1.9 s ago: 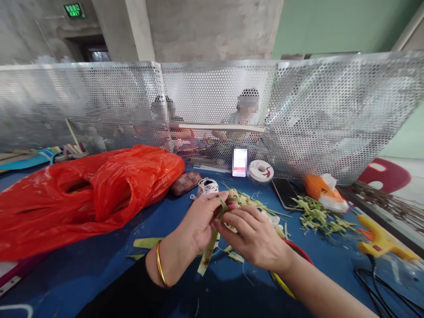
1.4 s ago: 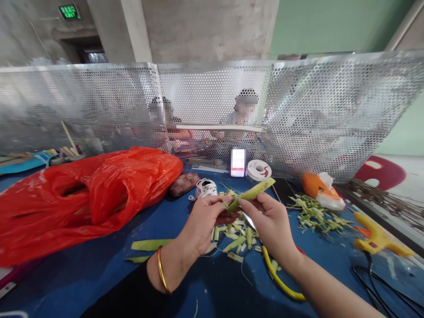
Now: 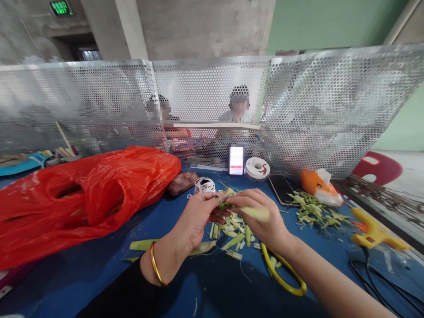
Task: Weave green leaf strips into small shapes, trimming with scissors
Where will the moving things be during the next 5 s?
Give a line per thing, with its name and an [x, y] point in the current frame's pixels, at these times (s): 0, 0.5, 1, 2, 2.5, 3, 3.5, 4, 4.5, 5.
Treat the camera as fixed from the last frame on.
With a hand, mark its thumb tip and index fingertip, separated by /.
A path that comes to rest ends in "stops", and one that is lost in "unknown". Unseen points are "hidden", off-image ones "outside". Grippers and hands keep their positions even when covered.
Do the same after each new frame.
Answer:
woven green leaf strips: [224, 206] [228, 205] [228, 203] [231, 199] [232, 199] [231, 199] [231, 204] [230, 199] [228, 199] [226, 199]
left hand: [229, 196]/[232, 199] [232, 200]/[238, 201] [232, 201]/[229, 204] [240, 208]/[239, 207] [235, 205]/[236, 203] [233, 205]/[235, 202] [235, 210]/[230, 194] [236, 207]/[235, 209] [238, 207]/[235, 208] [238, 211]/[235, 216]
right hand: [238, 205]/[228, 205] [230, 198]/[232, 206] [233, 202]/[239, 206] [234, 199]/[235, 204] [246, 192]/[243, 196] [246, 208]/[252, 222] [238, 202]/[244, 216] [239, 198]/[237, 195] [236, 200]/[238, 205] [234, 203]/[235, 210]

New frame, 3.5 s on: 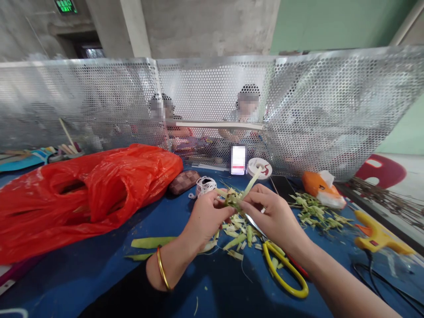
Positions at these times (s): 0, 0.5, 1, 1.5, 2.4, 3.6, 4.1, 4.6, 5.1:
woven green leaf strips: [234, 203] [233, 199] [231, 198] [229, 198] [230, 199] [240, 210] [219, 188] [219, 191] [228, 194]
left hand: [237, 210]/[233, 194] [239, 207]/[238, 208] [241, 206]/[238, 208] [240, 210]/[238, 216] [245, 213]/[243, 211] [250, 227]/[250, 224] [230, 188]/[231, 192] [228, 189]/[231, 195] [234, 196]/[236, 200]
right hand: [241, 202]/[246, 216] [241, 198]/[240, 195] [239, 200]/[241, 205] [236, 203]/[238, 210] [234, 202]/[242, 206] [241, 191]/[247, 202] [230, 207]/[229, 216] [219, 227]/[227, 237] [237, 201]/[238, 197]

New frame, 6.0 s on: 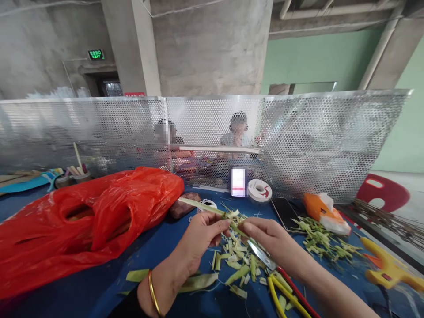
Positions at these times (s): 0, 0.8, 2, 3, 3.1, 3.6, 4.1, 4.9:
woven green leaf strips: [233, 221] [239, 238] [247, 255] [243, 242] [243, 242] [238, 235] [235, 234] [228, 220]
left hand: [235, 220]/[231, 228] [245, 237]/[246, 254] [262, 269]/[253, 289] [246, 233]/[252, 249] [248, 236]/[251, 250] [243, 226]/[246, 242] [241, 234]/[239, 239] [235, 222]/[237, 219]
right hand: [241, 224]/[245, 241] [239, 224]/[244, 234] [238, 233]/[242, 239] [239, 223]/[245, 237] [239, 224]/[246, 235] [240, 221]/[243, 238] [244, 239]/[251, 253] [230, 239]/[230, 245]

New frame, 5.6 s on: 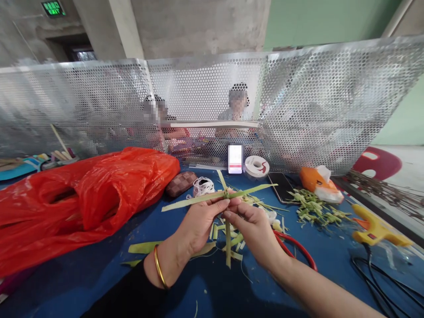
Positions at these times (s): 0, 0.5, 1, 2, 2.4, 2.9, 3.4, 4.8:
woven green leaf strips: [227, 197] [224, 198] [223, 198] [239, 212] [235, 206] [231, 205] [231, 206] [234, 223]
left hand: [235, 200]/[237, 193] [231, 199]/[234, 192] [229, 198]/[230, 192] [244, 215]/[240, 220] [237, 201]/[238, 213] [236, 204]/[234, 211] [233, 203]/[233, 209] [250, 235]/[241, 246]
right hand: [225, 211]/[223, 218] [225, 217]/[228, 228] [222, 218]/[229, 229] [240, 199]/[247, 211] [236, 198]/[237, 211] [238, 210]/[245, 222] [239, 209]/[244, 221] [230, 213]/[231, 218]

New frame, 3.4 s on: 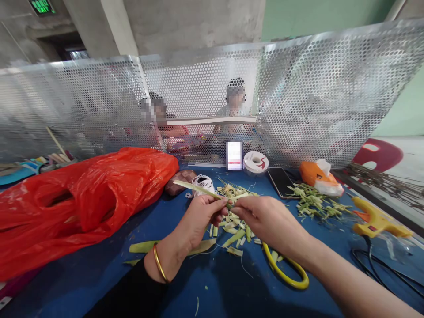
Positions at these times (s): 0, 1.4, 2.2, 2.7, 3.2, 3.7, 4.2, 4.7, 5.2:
woven green leaf strips: [229, 203] [232, 220] [233, 210] [237, 212] [232, 203] [217, 193] [221, 197] stops
left hand: [231, 200]/[232, 206] [249, 232]/[239, 243] [238, 209]/[239, 215] [242, 215]/[242, 223] [234, 204]/[239, 206] [219, 190]/[223, 188] [226, 196]/[226, 191] [224, 189]/[230, 191] [229, 197]/[229, 191]
right hand: [237, 206]/[243, 218] [228, 211]/[230, 215] [230, 196]/[233, 205] [232, 195]/[235, 203] [232, 193]/[230, 200] [223, 209]/[224, 216] [222, 215]/[226, 227] [222, 214]/[224, 226] [222, 211]/[229, 224]

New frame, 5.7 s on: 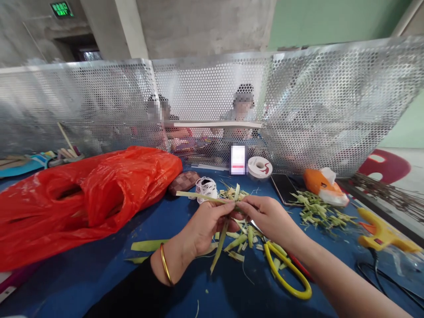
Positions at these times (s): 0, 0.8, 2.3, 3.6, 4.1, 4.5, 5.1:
woven green leaf strips: [234, 205] [238, 209] [230, 199] [227, 206] [220, 203] [226, 211] [236, 202]
left hand: [239, 206]/[243, 207] [238, 211]/[243, 213] [230, 198]/[231, 196] [233, 199]/[234, 203] [227, 196]/[229, 196] unknown
right hand: [238, 201]/[244, 218] [235, 199]/[235, 206] [236, 197]/[235, 200] [233, 227]/[223, 228] [227, 233]/[216, 230] [228, 233]/[219, 236] [244, 193]/[244, 198]

